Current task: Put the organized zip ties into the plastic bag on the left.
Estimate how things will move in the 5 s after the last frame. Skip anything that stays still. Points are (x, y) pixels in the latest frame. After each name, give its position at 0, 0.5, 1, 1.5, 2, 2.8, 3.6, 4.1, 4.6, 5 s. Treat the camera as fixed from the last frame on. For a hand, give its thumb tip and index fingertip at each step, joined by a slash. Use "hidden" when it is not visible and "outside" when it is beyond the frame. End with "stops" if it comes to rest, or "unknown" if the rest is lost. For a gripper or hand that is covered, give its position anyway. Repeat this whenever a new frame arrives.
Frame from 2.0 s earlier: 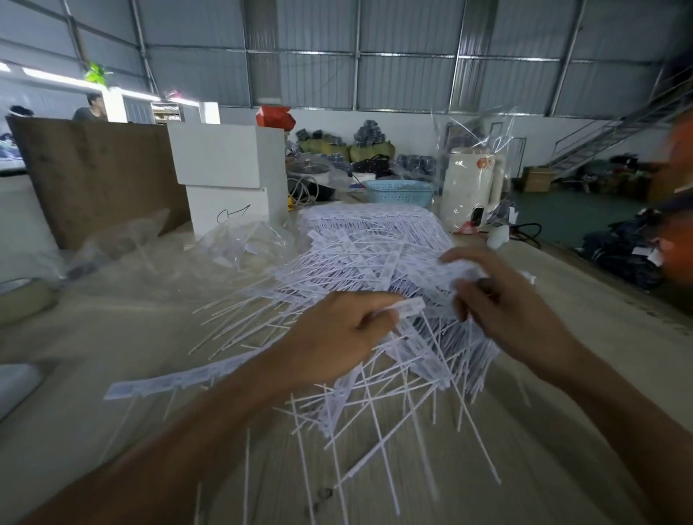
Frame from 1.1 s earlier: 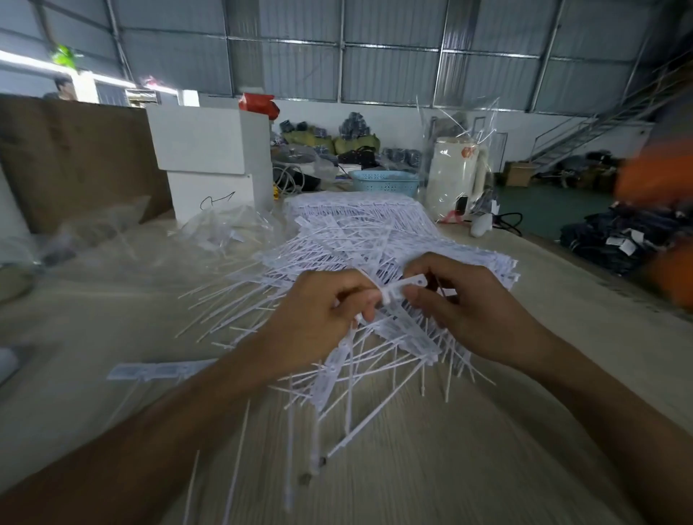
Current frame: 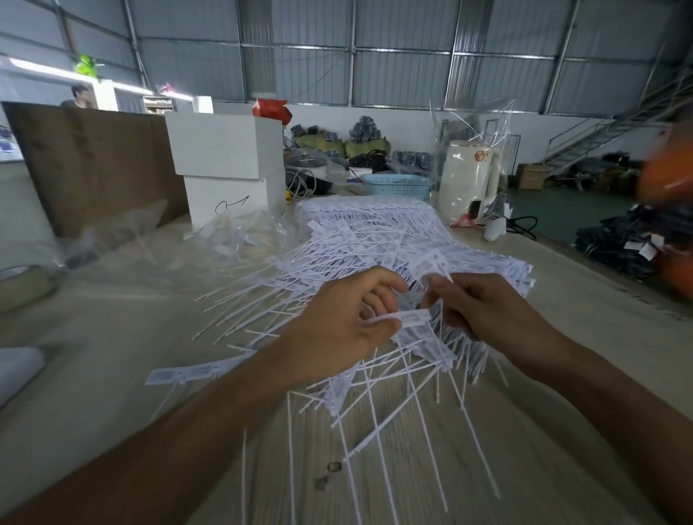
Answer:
strip of white zip ties: (303, 346) (302, 334) (300, 339) (291, 346) (291, 338) (316, 319) (316, 301) (323, 318) (326, 305) (325, 301)
bundle of white zip ties: (444, 290) (443, 290) (437, 292) (473, 265) (420, 308) (437, 294) (477, 262) (443, 280) (442, 279) (430, 285)
left hand: (397, 322)/(408, 291) (406, 314)/(399, 294) (399, 303)/(398, 303) (412, 335)/(414, 307) (409, 328)/(390, 296) (390, 297)/(388, 286) (387, 301)/(392, 279) (401, 300)/(402, 279) (388, 297)/(400, 264) (379, 291)/(386, 278)
right hand: (431, 273)/(425, 308) (421, 284)/(438, 316) (421, 285)/(447, 310) (463, 261)/(460, 284) (390, 301)/(401, 333) (410, 280)/(425, 310) (468, 250)/(474, 292) (416, 275)/(410, 297) (420, 270)/(431, 304) (413, 284)/(425, 319)

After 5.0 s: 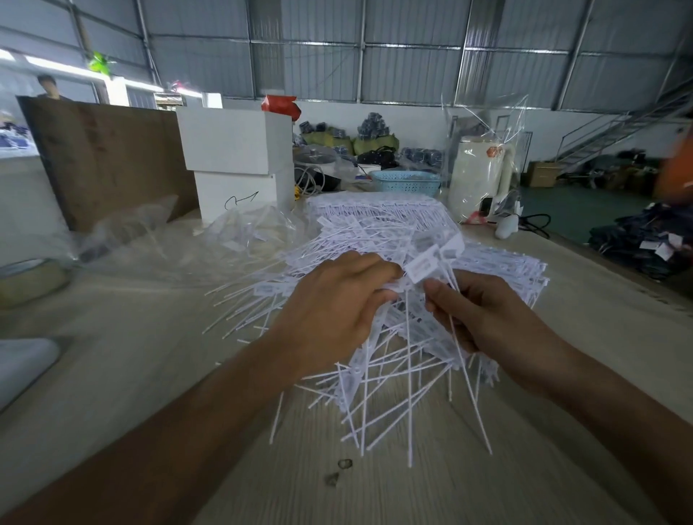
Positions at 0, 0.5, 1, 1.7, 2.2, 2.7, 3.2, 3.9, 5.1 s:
strip of white zip ties: (336, 297) (340, 298) (351, 305) (348, 301) (357, 297) (360, 295) (377, 291) (368, 301) (388, 285)
bundle of white zip ties: (444, 281) (447, 277) (442, 281) (444, 284) (454, 283) (456, 277) (450, 281) (447, 279) (464, 277)
left hand: (391, 287)/(398, 275) (397, 285)/(404, 279) (408, 300)/(415, 280) (395, 290)/(405, 285) (397, 290)/(405, 274) (410, 295)/(416, 268) (396, 296)/(407, 265) (392, 302)/(401, 292) (393, 288)/(405, 260)
right hand: (427, 281)/(438, 317) (436, 276)/(449, 312) (434, 271)/(442, 313) (421, 292)/(429, 304) (434, 288)/(436, 316) (442, 265)/(438, 301) (428, 274)/(436, 307) (429, 282)/(445, 324) (430, 271)/(449, 309)

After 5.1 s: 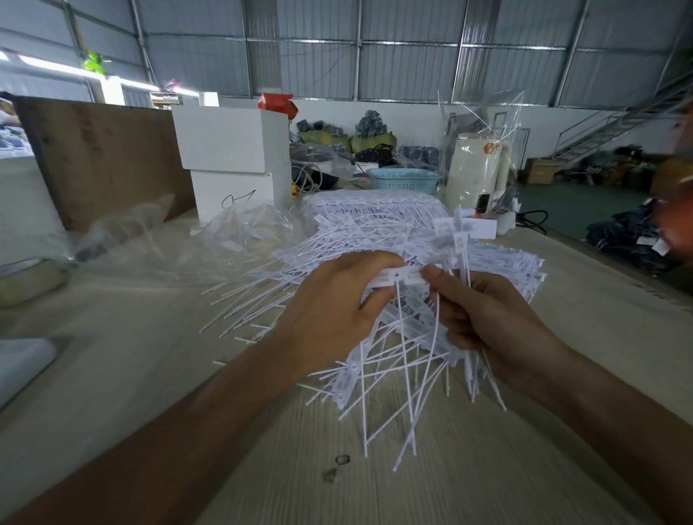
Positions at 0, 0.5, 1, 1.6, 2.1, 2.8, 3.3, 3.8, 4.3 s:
strip of white zip ties: (384, 281) (379, 295) (391, 290) (387, 292) (400, 282) hidden hidden hidden hidden
bundle of white zip ties: (459, 273) (449, 272) (476, 256) (442, 283) (464, 280) (487, 262) (448, 293) (467, 275) (390, 261)
left hand: (389, 284)/(400, 257) (394, 288)/(407, 285) (400, 280)/(413, 280) (410, 302)/(402, 279) (387, 284)/(387, 272) (358, 247)/(362, 288) (369, 274)/(397, 240) (255, 260)/(231, 194) (193, 221)/(200, 232)
right hand: (426, 267)/(445, 305) (430, 274)/(437, 313) (452, 260)/(455, 305) (413, 279)/(426, 319) (432, 267)/(454, 299) (456, 251)/(480, 288) (418, 275)/(414, 304) (443, 268)/(432, 288) (372, 271)/(371, 302)

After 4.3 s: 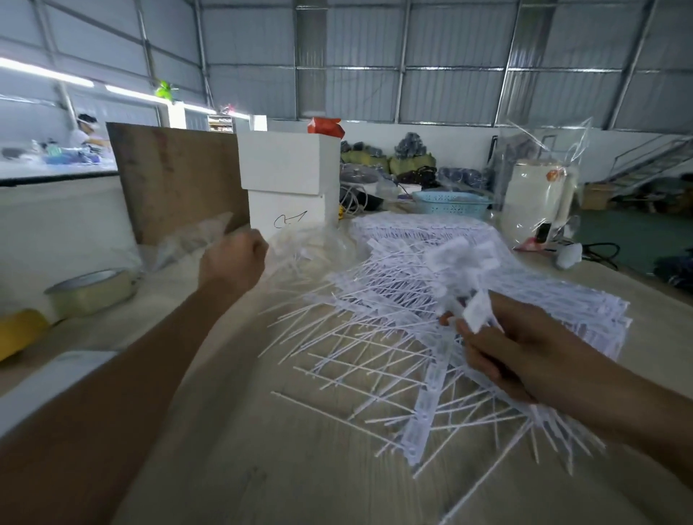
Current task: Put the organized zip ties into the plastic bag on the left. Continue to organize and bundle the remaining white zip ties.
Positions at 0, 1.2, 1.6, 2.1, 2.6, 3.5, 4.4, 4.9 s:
clear plastic bag: (265, 263) (233, 268) (260, 266) stops
strip of white zip ties: (442, 359) (442, 359) (435, 356) (574, 248) (476, 359) (502, 292) (497, 347) (523, 375)
left hand: (255, 244)/(260, 254) (261, 230)/(265, 242) (388, 344)/(378, 339) (350, 232)/(352, 219) (351, 230)/(366, 257) (316, 272)/(329, 275) (368, 323)/(371, 323) (373, 322)/(378, 323)
right hand: (456, 315)/(455, 349) (450, 305)/(468, 324) (424, 320)/(454, 331) (537, 168)/(516, 172) (484, 349)/(475, 355) (508, 278)/(493, 282) (504, 341)/(535, 348) (394, 337)/(400, 350)

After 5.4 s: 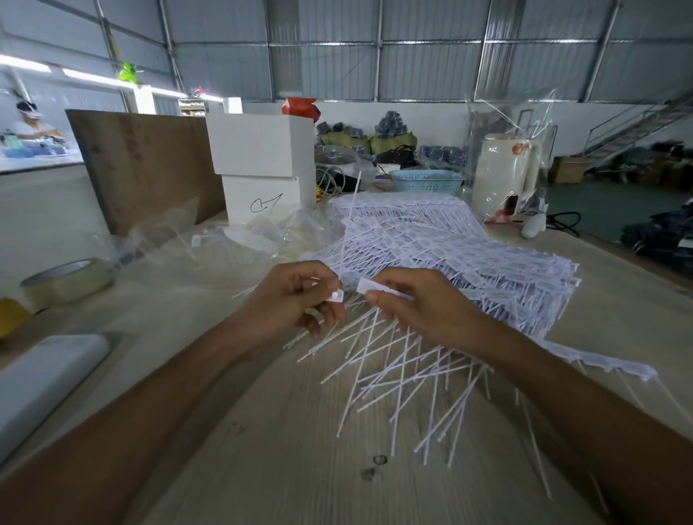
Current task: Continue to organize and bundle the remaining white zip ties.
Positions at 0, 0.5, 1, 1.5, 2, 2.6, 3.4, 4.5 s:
strip of white zip ties: (487, 330) (486, 331) (489, 324) (484, 336) (486, 338) (490, 331) (514, 311) (479, 339)
small bundle of white zip ties: (336, 294) (332, 301) (348, 295) (338, 306) (338, 312) (347, 304) (333, 302) (334, 288)
left hand: (335, 287)/(338, 297) (341, 304)/(352, 287) (356, 273)/(368, 270) (361, 267)/(363, 284) (364, 254)/(354, 243) (378, 279)/(374, 322) (362, 270)/(354, 307) (355, 256)/(349, 299)
right hand: (369, 293)/(371, 302) (369, 293)/(363, 297) (357, 284)/(369, 274) (371, 301)/(376, 298) (358, 314)/(360, 305) (372, 291)/(371, 273) (381, 287)/(384, 283) (369, 294)/(375, 313)

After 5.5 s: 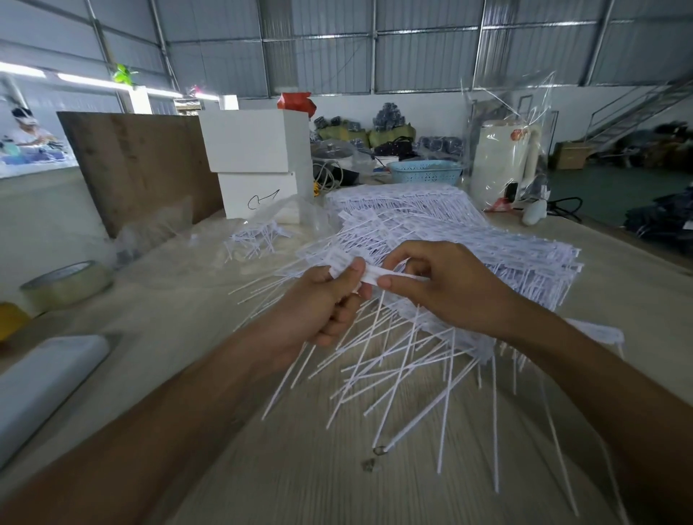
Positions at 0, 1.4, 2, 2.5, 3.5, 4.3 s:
strip of white zip ties: (487, 312) (493, 301) (482, 326) (485, 317) (465, 339) (507, 321)
small bundle of white zip ties: (334, 292) (330, 295) (338, 291) (346, 284) (342, 288) (309, 276)
left hand: (364, 256)/(364, 296) (364, 255)/(341, 294) (379, 268)/(361, 308) (383, 262)/(333, 304) (377, 256)/(362, 303) (347, 246)/(319, 289)
right hand: (380, 279)/(384, 277) (382, 281)/(384, 282) (397, 293)/(398, 308) (404, 289)/(403, 304) (381, 297)/(389, 293) (440, 307)/(435, 323)

